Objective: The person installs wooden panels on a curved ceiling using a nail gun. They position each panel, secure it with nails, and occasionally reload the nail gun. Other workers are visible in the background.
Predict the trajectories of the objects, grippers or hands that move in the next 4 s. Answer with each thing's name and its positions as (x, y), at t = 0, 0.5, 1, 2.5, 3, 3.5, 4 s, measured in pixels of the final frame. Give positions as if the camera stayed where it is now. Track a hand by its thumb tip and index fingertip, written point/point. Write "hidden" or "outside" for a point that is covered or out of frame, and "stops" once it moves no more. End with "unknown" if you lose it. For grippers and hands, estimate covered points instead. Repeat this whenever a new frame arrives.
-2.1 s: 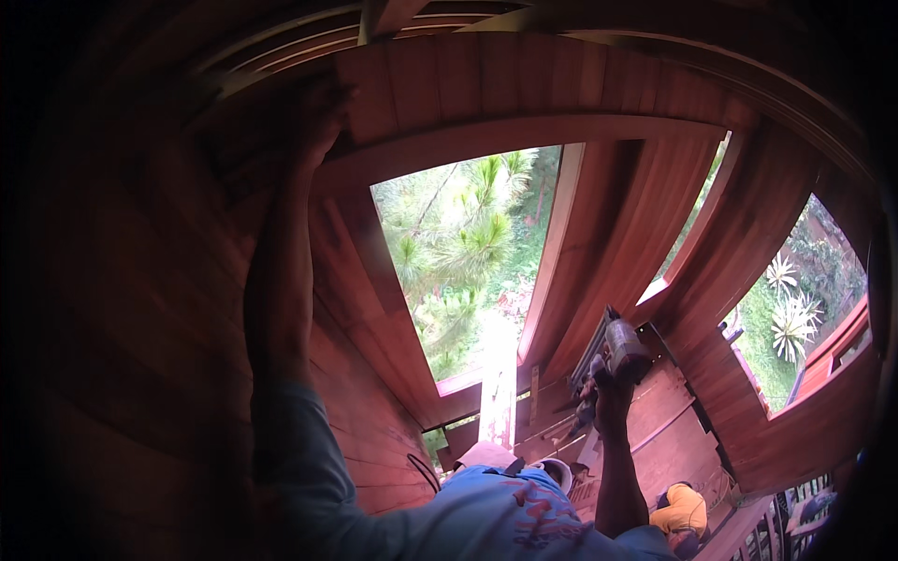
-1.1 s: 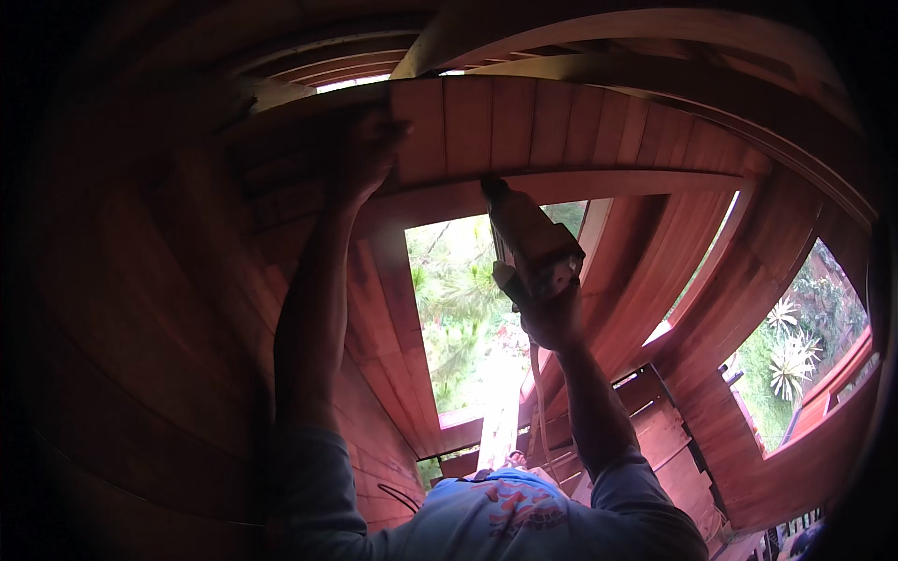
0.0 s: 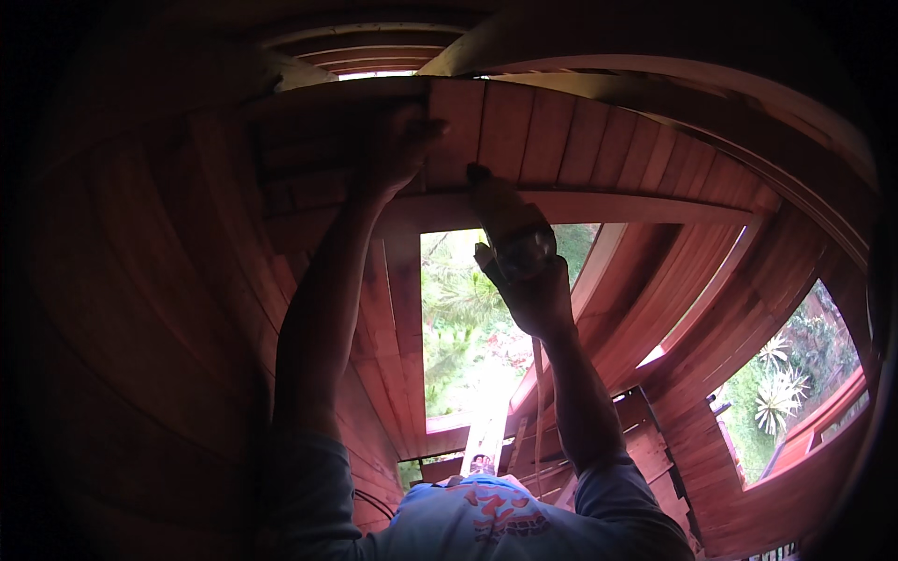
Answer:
pneumatic nail gun: (511, 224) (515, 219) (516, 216) (491, 214) (542, 163) (542, 129) (542, 129)
right hand: (477, 262)/(502, 241) (477, 252)/(503, 237) (479, 247)/(503, 258) (457, 250)/(480, 230) (506, 203)/(524, 177) (508, 169)/(526, 169) (507, 164)/(526, 176)

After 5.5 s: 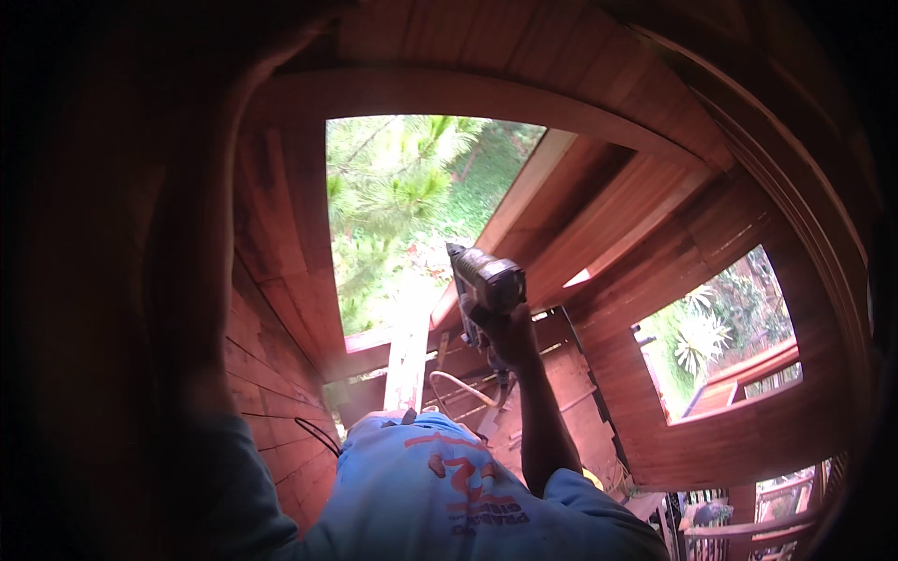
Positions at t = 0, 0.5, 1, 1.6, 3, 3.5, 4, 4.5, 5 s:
pneumatic nail gun: (487, 280) (529, 404) (565, 458) (559, 493) (357, 482) (361, 487) (393, 512) (494, 529) (538, 474)
short reddish wooden panel: hidden hidden hidden hidden (397, 499) (397, 500) (480, 489) (568, 398) (454, 199)
right hand: (468, 309)/(476, 292) (511, 433)/(513, 431) (547, 462)/(548, 464) (552, 489)/(548, 487) (357, 487)/(357, 475) (358, 492)/(360, 482) (391, 510)/(394, 500) (497, 526)/(487, 524) (545, 451)/(539, 455)

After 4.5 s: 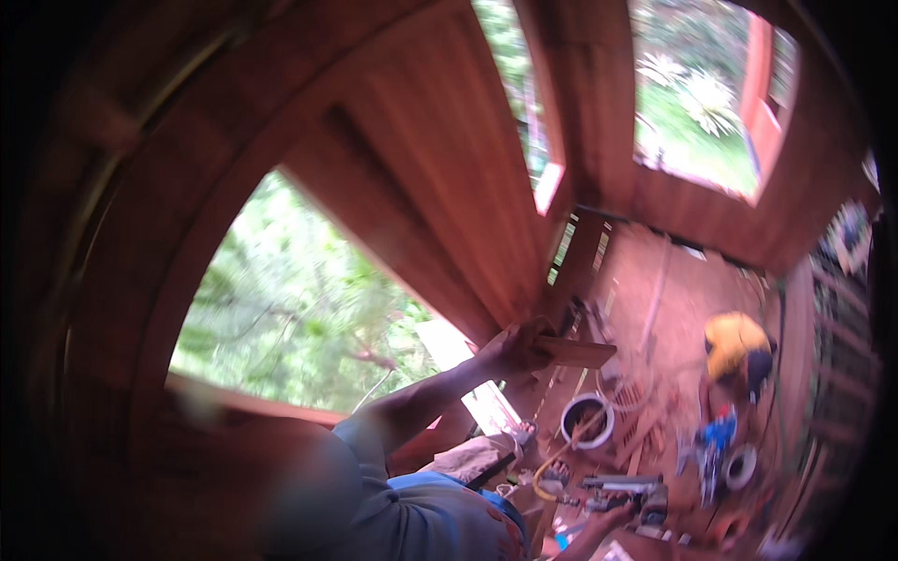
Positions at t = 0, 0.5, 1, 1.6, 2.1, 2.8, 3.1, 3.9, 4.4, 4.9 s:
pneumatic nail gun: (634, 498) (632, 422) (626, 410) (633, 406) (633, 403) (422, 328) (301, 359) (239, 368) (187, 367) (163, 394)
short reddish wooden panel: (568, 351) (229, 374) (111, 375) (113, 372) (113, 371) (112, 366) stops
left hand: (549, 359)/(550, 338) (206, 388)/(197, 381) (97, 385)/(89, 373) (107, 374)/(107, 368) (110, 377)/(112, 367) (108, 368)/(111, 366) stops
right hand: (634, 494)/(623, 498) (620, 394)/(617, 404) (598, 379)/(597, 389) (610, 382)/(609, 391) (624, 395)/(623, 404) (418, 371)/(420, 341) (312, 401)/(325, 396) (250, 413)/(258, 401) (212, 416)/(212, 401) (189, 420)/(160, 384)

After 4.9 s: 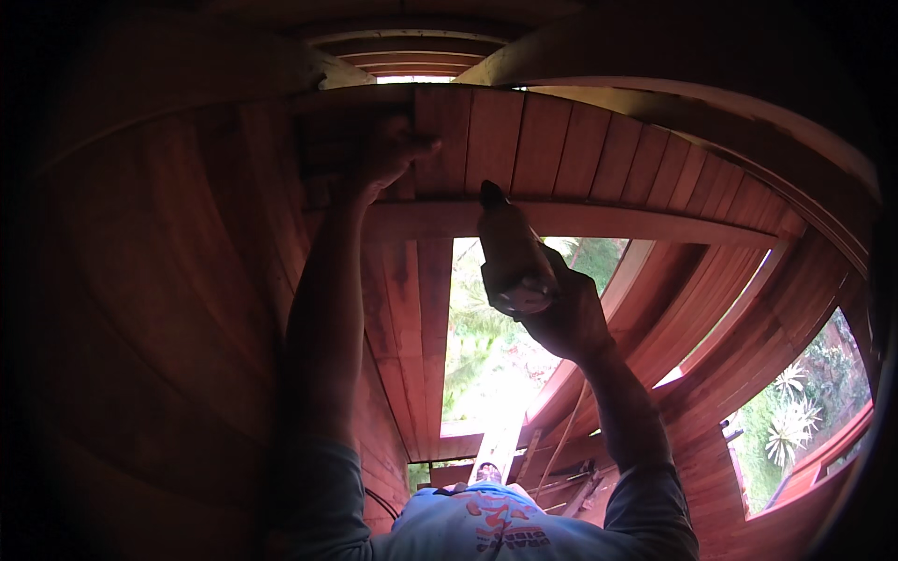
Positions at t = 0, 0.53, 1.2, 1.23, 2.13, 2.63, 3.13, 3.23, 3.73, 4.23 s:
pneumatic nail gun: (514, 255) (481, 254) (498, 265) (498, 263) (492, 261) (501, 257) (502, 252) (501, 250) (492, 242) (491, 241)
short reddish wooden panel: (442, 140) (445, 139) (447, 162) (446, 161) (443, 148) (446, 152) (451, 143) stops
right hand: (510, 298)/(526, 250) (506, 286)/(509, 235) (512, 291)/(513, 237) (512, 290)/(513, 235) (507, 290)/(509, 232) (513, 291)/(518, 239) (517, 284)/(516, 230) (517, 281)/(515, 227) (512, 275)/(507, 224) (509, 270)/(508, 222)

